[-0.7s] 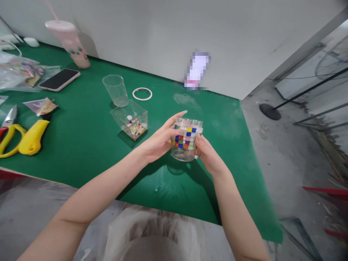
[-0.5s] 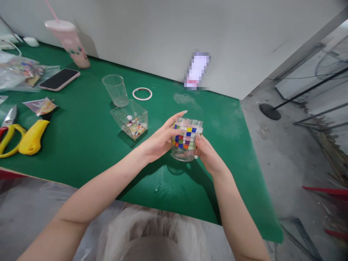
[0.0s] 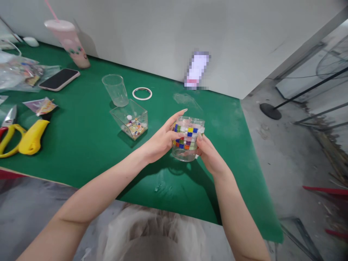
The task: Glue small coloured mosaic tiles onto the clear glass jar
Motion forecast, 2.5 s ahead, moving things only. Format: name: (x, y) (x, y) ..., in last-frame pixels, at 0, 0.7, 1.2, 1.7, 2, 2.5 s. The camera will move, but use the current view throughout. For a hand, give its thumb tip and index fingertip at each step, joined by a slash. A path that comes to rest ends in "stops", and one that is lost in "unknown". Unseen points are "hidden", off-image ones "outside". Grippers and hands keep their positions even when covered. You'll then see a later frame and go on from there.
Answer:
clear glass jar with mosaic tiles: (187, 139) (188, 138) (189, 138) (188, 136) (184, 137) (179, 137)
left hand: (185, 135)/(187, 111) (187, 135)/(188, 111) (186, 138)/(189, 110) (183, 125)/(185, 111) (188, 135)/(180, 111) (189, 139)/(173, 106)

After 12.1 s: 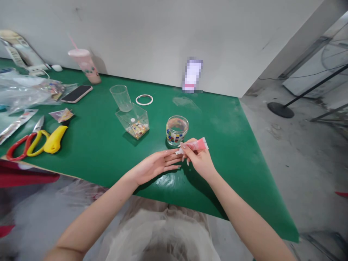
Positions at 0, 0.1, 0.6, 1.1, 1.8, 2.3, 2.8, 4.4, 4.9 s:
small pink glue tube: (194, 146) (194, 146) (194, 147) (192, 148) (188, 151) (187, 152) (202, 139) (194, 153) (194, 153)
small white mosaic tile: (177, 153) (177, 153) (177, 153) (178, 153) (176, 154) (174, 152) (170, 150) stops
left hand: (169, 152)/(182, 151) (169, 152)/(182, 151) (169, 152)/(182, 151) (170, 153)/(183, 151) (177, 157)/(183, 151) (176, 155)/(181, 151) (170, 151)/(176, 148) stops
right hand: (181, 144)/(183, 150) (181, 144)/(184, 150) (181, 144)/(184, 151) (180, 145)/(183, 152) (181, 149)/(179, 154) (180, 151)/(178, 155) (192, 140)/(201, 130) unknown

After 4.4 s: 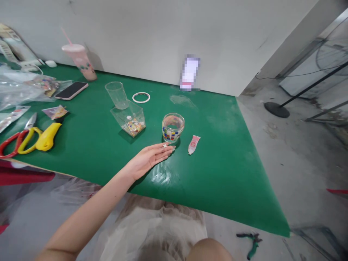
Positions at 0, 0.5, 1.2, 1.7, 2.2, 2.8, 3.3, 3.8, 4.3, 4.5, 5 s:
clear glass jar with mosaic tiles: (173, 128) (173, 128) (173, 128) (174, 128) (180, 132) (166, 140) (162, 145) (160, 147) (158, 145) (159, 145) (159, 142)
left hand: (166, 148)/(170, 145) (166, 149)/(171, 145) (162, 155)/(166, 144) (159, 157)/(166, 141) (159, 155)/(164, 141) (158, 163)/(167, 144) (158, 165)/(165, 143) (158, 167)/(164, 146) (157, 165)/(163, 145) (158, 163)/(163, 145) (160, 160)/(164, 143)

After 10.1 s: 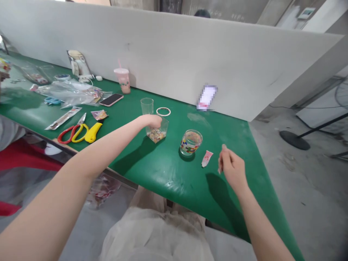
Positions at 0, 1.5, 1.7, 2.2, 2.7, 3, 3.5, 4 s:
right hand: (224, 149)/(225, 165) (221, 153)/(222, 165) (221, 153)/(222, 165) (222, 153)/(222, 165) (221, 153)/(222, 165) (222, 153)/(222, 165) (221, 153)/(222, 165) (207, 156)/(213, 167)

